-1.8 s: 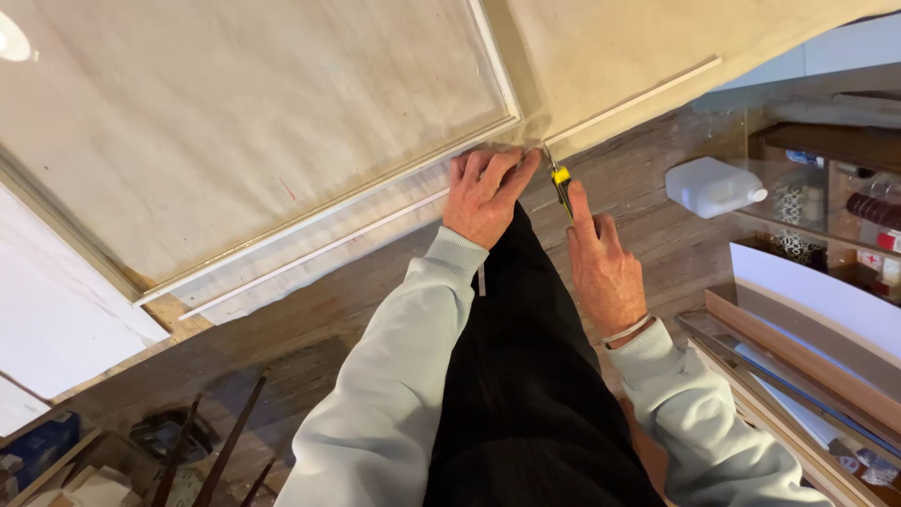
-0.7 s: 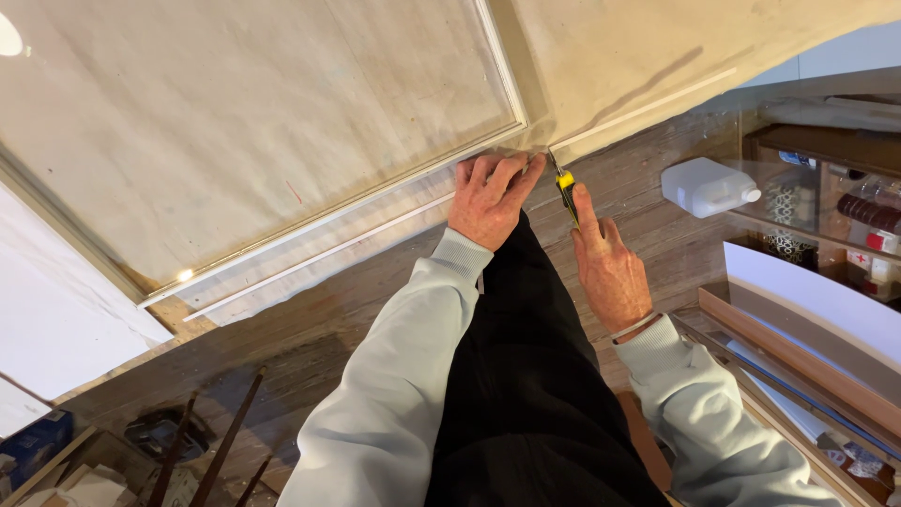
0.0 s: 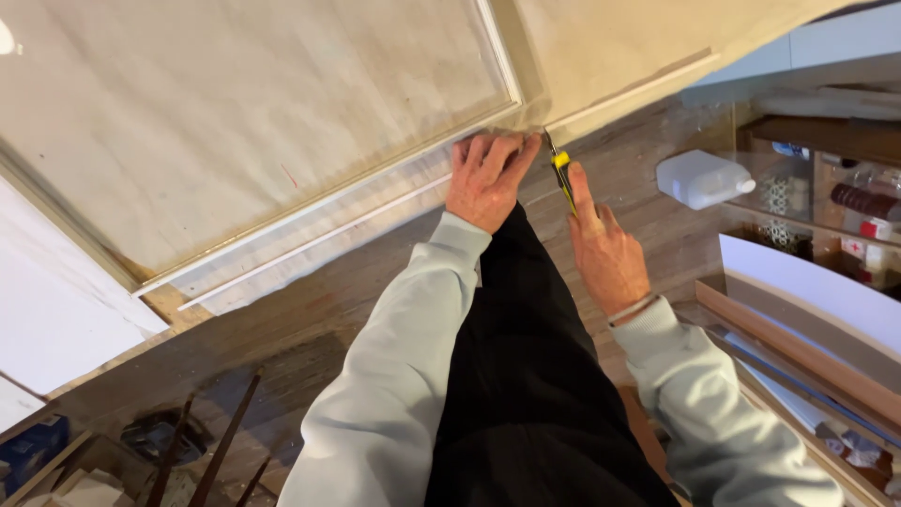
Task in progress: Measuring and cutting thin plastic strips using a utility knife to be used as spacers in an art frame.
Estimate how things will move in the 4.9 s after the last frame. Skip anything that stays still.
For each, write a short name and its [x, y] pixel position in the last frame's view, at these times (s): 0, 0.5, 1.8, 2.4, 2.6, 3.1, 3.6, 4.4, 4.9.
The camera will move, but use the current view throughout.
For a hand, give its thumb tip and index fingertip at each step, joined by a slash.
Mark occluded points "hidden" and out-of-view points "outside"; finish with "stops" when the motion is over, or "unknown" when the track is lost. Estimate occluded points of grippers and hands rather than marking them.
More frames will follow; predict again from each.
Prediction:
yellow and black utility knife: [562, 170] [601, 158] [384, 86] outside outside [75, 332] [77, 314] stops
long thin white plastic strip: [363, 221] [359, 224] outside outside outside [100, 487] outside outside outside
short thin white plastic strip: [632, 93] [632, 93] [377, 132] hidden hidden hidden hidden hidden hidden
left hand: [513, 169]/[535, 134] [508, 168]/[525, 137] [354, 380]/[329, 370] [212, 418]/[193, 417] [132, 447]/[112, 444] [106, 501]/[100, 479] outside outside outside
right hand: [568, 221]/[580, 168] [603, 163]/[618, 142] [368, 136]/[365, 101] outside outside [97, 332]/[35, 336] outside outside outside

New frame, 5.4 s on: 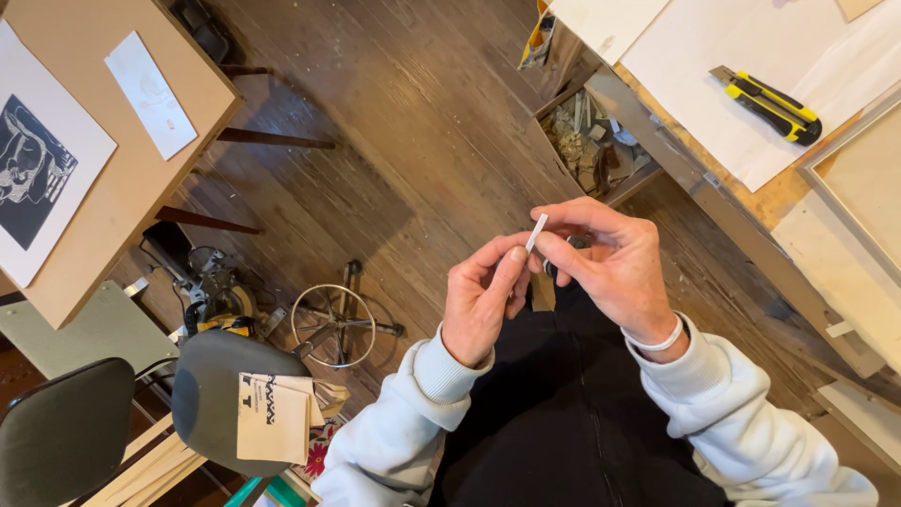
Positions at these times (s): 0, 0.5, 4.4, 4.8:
long thin white plastic strip: [534, 239] [541, 250] hidden [255, 360]
right hand: [545, 235]/[538, 212] [555, 245]/[546, 223] [636, 155]/[634, 157] [614, 198]/[611, 193]

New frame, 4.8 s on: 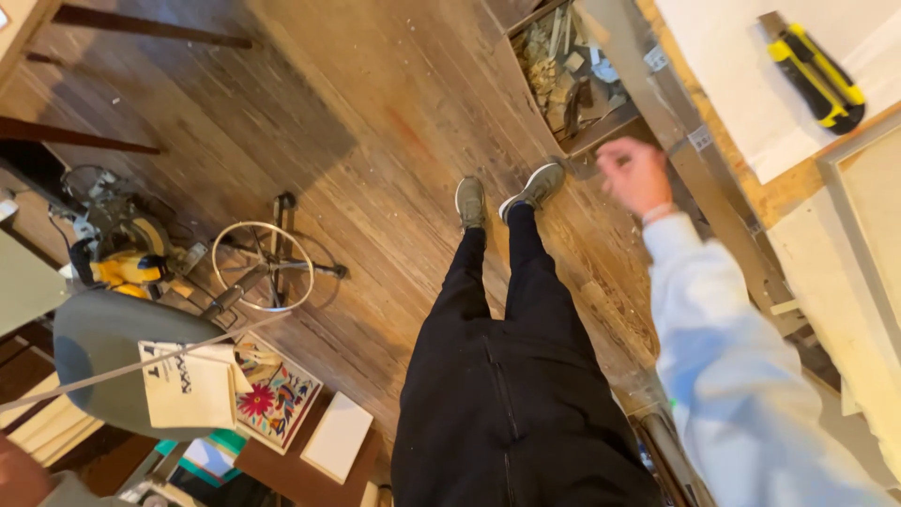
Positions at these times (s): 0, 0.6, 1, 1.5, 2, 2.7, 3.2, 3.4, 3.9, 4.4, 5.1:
yellow and black utility knife: [815, 76] [768, 43] [709, 251] [653, 438] [647, 475] [690, 473] [689, 464] [699, 473] [708, 502] outside [860, 485]
long thin white plastic strip: [141, 365] [444, 280] [496, 312] [551, 406] [544, 454] [572, 481] outside outside outside outside outside
left hand: outside [471, 294]/[505, 283] [546, 358]/[567, 360] [606, 487]/outside outside outside outside outside outside outside outside
right hand: [602, 160]/[599, 153] [766, 71]/[803, 34] [704, 293]/[734, 236] outside outside outside outside outside outside outside outside

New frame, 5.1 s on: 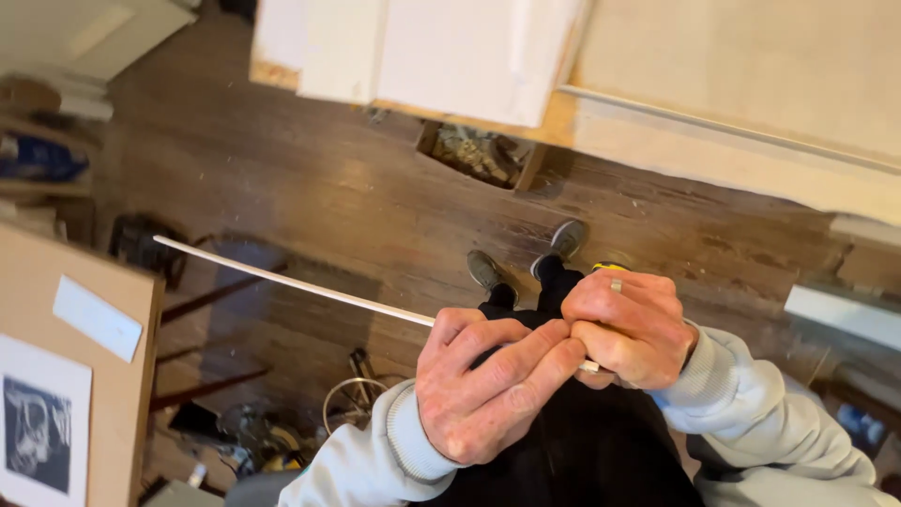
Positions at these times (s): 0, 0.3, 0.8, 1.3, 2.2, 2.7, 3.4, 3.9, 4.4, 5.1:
yellow and black utility knife: [610, 270] [680, 233] [737, 203] [721, 192] [717, 187] [716, 189] [717, 184] [715, 186] [717, 183] [723, 188]
long thin white plastic strip: [373, 306] [579, 156] [578, 117] [584, 123] [578, 125] [581, 125] [574, 125] stops
left hand: [553, 374]/[572, 336] [696, 233]/[735, 199] [680, 171]/[708, 150] [682, 175]/[712, 155] [681, 174]/[715, 157] [685, 181]/[713, 156] [680, 175]/[710, 154] [703, 167]/[715, 149] [698, 169]/[709, 151] [693, 170]/[710, 152]
right hand: [559, 335]/[579, 325] [733, 257]/[748, 250] [726, 208]/[748, 175] [709, 198]/[733, 169] [704, 193]/[728, 161] [703, 194]/[727, 163] [705, 192]/[728, 156] [703, 190]/[729, 157] [704, 187]/[728, 153] [710, 194]/[739, 164]

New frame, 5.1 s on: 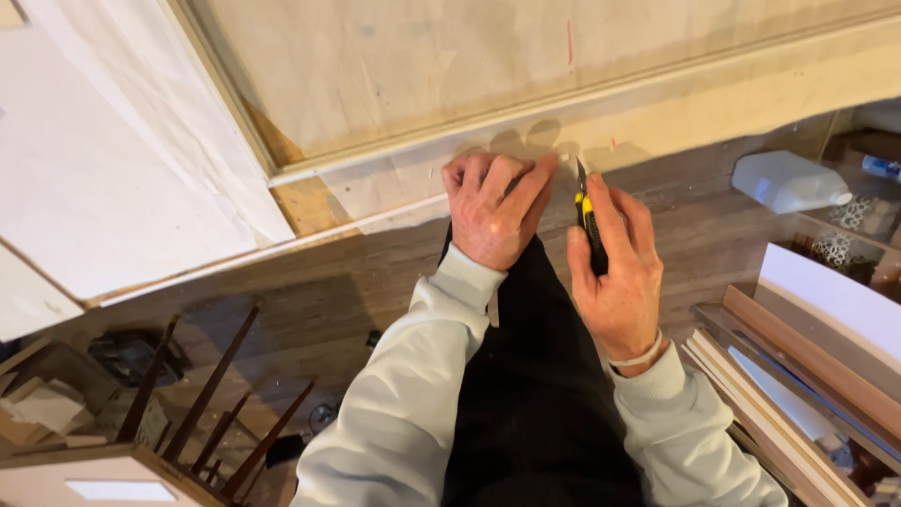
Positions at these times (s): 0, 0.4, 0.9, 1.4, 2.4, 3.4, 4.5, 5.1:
left hand: [545, 180]/[552, 156] [538, 202]/[560, 167] [536, 206]/[564, 163] [535, 206]/[562, 164] [552, 177]/[558, 156] stops
right hand: [575, 229]/[596, 176] [576, 223]/[593, 183] [574, 223]/[588, 181] [575, 222]/[585, 180] [583, 241]/[597, 198] [575, 223]/[584, 176] [571, 224]/[585, 178] [564, 225]/[577, 178]

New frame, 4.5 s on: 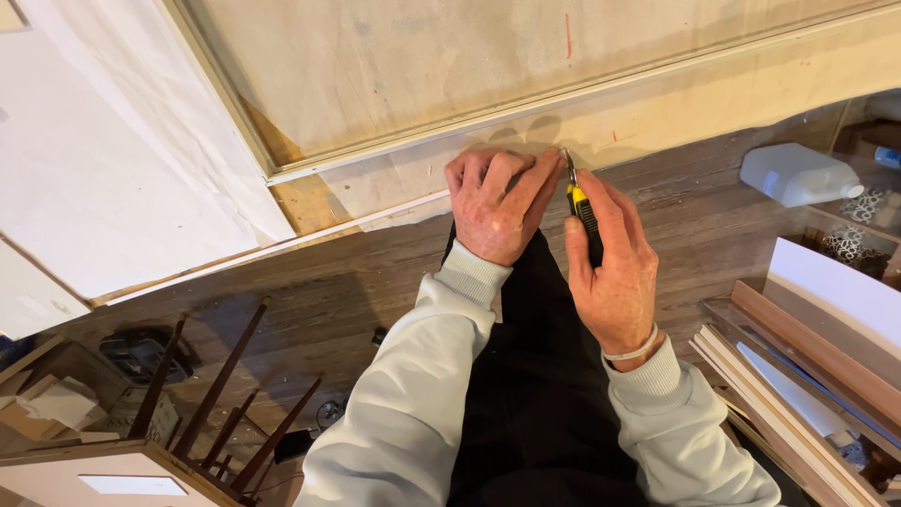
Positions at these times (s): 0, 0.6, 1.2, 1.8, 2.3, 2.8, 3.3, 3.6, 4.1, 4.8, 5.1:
yellow and black utility knife: [583, 213] [578, 212] [582, 209] [599, 169] [618, 165] [490, 245] [455, 355] [414, 486] outside outside outside
long thin white plastic strip: [342, 227] [341, 228] [342, 227] [337, 231] [332, 250] outside outside outside outside outside outside
left hand: [559, 168]/[556, 150] [554, 171]/[554, 151] [553, 168]/[557, 150] [527, 185]/[539, 154] [493, 215]/[504, 185] outside outside outside outside outside outside
right hand: [573, 219]/[586, 173] [566, 221]/[578, 173] [572, 221]/[584, 168] [573, 166]/[595, 138] [584, 171]/[613, 140] [470, 259]/[476, 241] [450, 372]/[433, 369] [421, 504]/[372, 496] outside outside outside

